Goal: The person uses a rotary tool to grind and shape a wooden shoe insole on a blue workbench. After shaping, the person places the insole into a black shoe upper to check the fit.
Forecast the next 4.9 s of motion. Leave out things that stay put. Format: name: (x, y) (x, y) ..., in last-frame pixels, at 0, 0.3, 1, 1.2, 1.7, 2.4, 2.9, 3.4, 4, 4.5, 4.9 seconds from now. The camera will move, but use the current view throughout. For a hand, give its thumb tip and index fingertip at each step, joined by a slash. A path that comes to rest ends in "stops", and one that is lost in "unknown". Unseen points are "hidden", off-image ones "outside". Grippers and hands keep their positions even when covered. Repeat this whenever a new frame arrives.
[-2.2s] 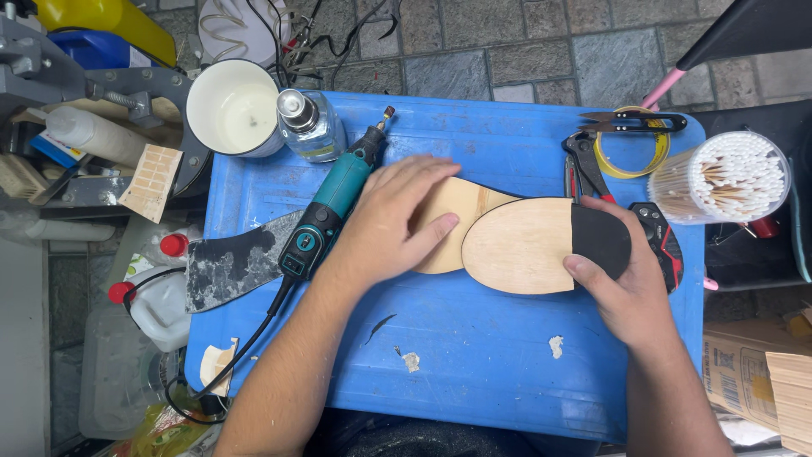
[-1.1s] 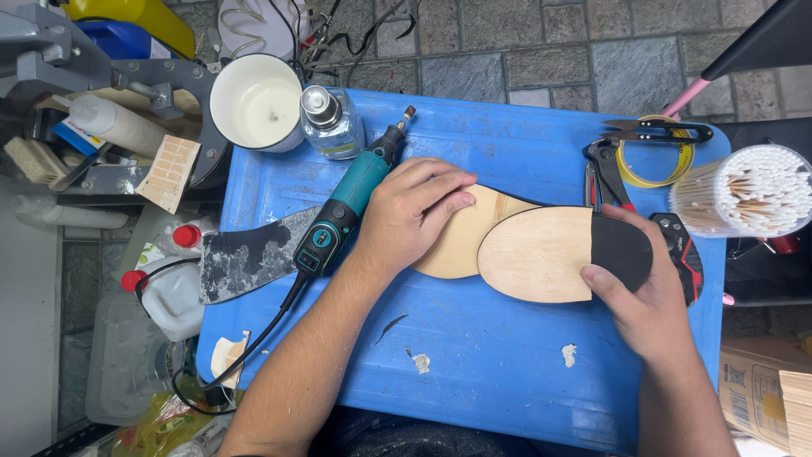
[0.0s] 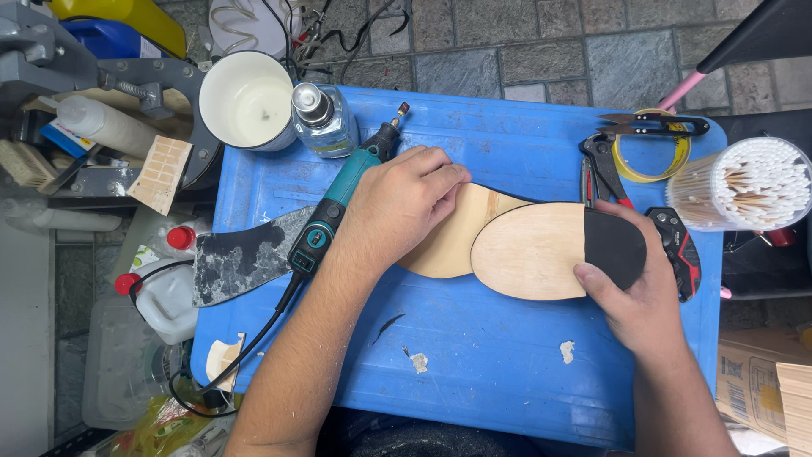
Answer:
black shoe with tan sole: (510, 234) (519, 242) (540, 232) (540, 230) (523, 214) (521, 193) (524, 186) (527, 184) (501, 204) (551, 260) (503, 180)
thin wooden half-oval insole piece: (530, 251) (538, 272) (536, 261) (536, 260) (531, 255) (530, 241) (535, 232) (444, 270) (427, 276) stops
left hand: (459, 192)/(460, 176) (420, 204)/(409, 195) (451, 235)/(418, 201) (454, 233)/(419, 199) (479, 239)/(472, 229) (475, 219)/(468, 216) (524, 267)/(544, 185) (476, 266)/(488, 243) (547, 306)/(582, 274) (467, 217)/(443, 177) (352, 197)/(388, 199)
right hand: (577, 269)/(601, 209) (584, 285)/(629, 209) (565, 271)/(642, 232) (562, 270)/(639, 231) (563, 272)/(628, 216) (566, 261)/(626, 213) (576, 252)/(630, 208) (602, 243)/(649, 203) (632, 256)/(628, 211) (697, 279)/(677, 208) (556, 281)/(577, 242)

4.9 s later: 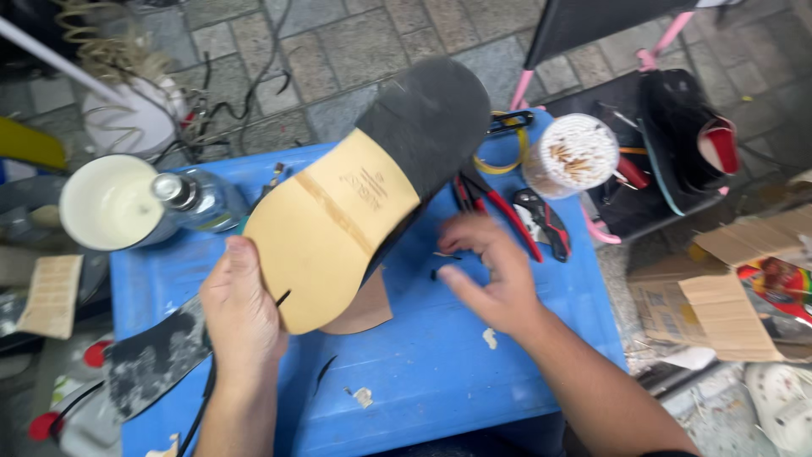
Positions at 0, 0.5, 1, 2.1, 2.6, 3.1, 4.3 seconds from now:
black shoe with tan sole: (365, 197) (349, 201) (363, 215) (373, 226) (387, 217) (395, 214) (364, 305)
thin wooden half-oval insole piece: (359, 308) (380, 301) (529, 296) (627, 197) stops
left hand: (233, 245)/(277, 239) (275, 259)/(301, 247) (327, 280)/(321, 251) (380, 312)/(368, 312) (392, 402)/(390, 373) (262, 386)/(261, 377) (325, 373)/(281, 300)
right hand: (436, 272)/(443, 233) (395, 339)/(391, 290) (591, 282)/(582, 276) (464, 299)/(467, 251) (432, 272)/(440, 212) (461, 249)/(461, 209) (472, 222)/(467, 203)

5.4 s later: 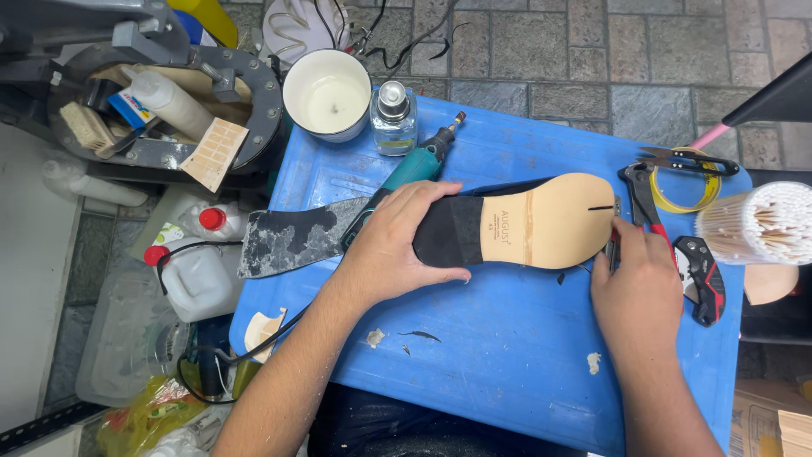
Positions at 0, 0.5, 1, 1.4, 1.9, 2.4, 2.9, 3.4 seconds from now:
black shoe with tan sole: (514, 226) (511, 221) (517, 228) (517, 217) (529, 223) (514, 214) (512, 219) (490, 250)
slim gray and red utility knife: (614, 244) (592, 298) (597, 312) (597, 312) (605, 299) (619, 264) (615, 288) hidden
left hand: (466, 278)/(458, 185) (473, 252)/(459, 167) (479, 254)/(476, 167) (471, 254)/(471, 157) (460, 262)/(474, 182) (467, 257)/(463, 158) (459, 269)/(463, 167) (399, 255)/(386, 180)
right hand: (602, 254)/(619, 220) (580, 282)/(598, 264) (305, 375)/(270, 326) (375, 344)/(332, 324) (609, 266)/(625, 241) (608, 290)/(626, 261) (611, 297)/(626, 265) (525, 295)/(537, 209)

